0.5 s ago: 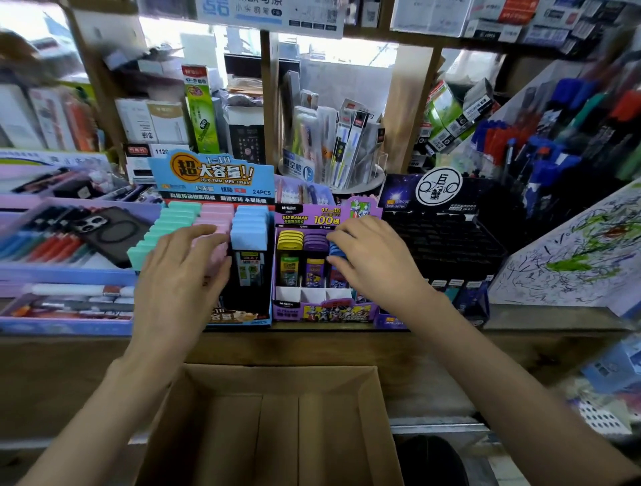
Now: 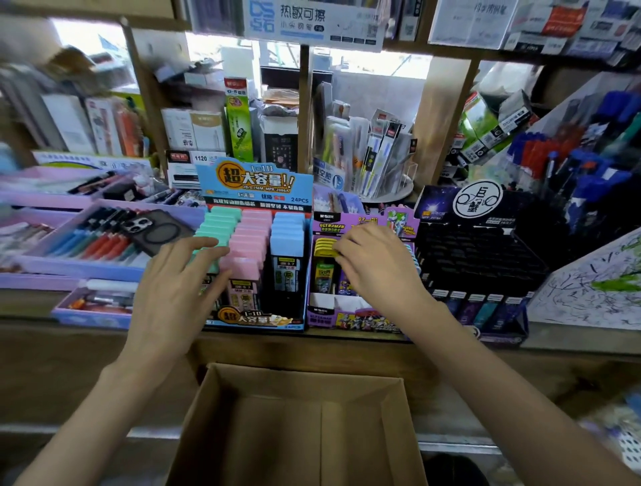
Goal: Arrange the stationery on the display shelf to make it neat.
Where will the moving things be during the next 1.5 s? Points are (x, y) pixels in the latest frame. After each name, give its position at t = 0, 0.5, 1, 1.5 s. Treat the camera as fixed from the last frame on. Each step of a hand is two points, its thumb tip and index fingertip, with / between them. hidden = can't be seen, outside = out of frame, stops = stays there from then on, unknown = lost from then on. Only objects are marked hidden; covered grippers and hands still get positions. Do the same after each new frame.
left hand: (226, 266)/(218, 250) (213, 264)/(208, 240) (214, 270)/(215, 242) (201, 271)/(186, 230)
right hand: (338, 254)/(335, 248) (279, 241)/(273, 226) (289, 246)/(272, 212) (283, 277)/(261, 242)

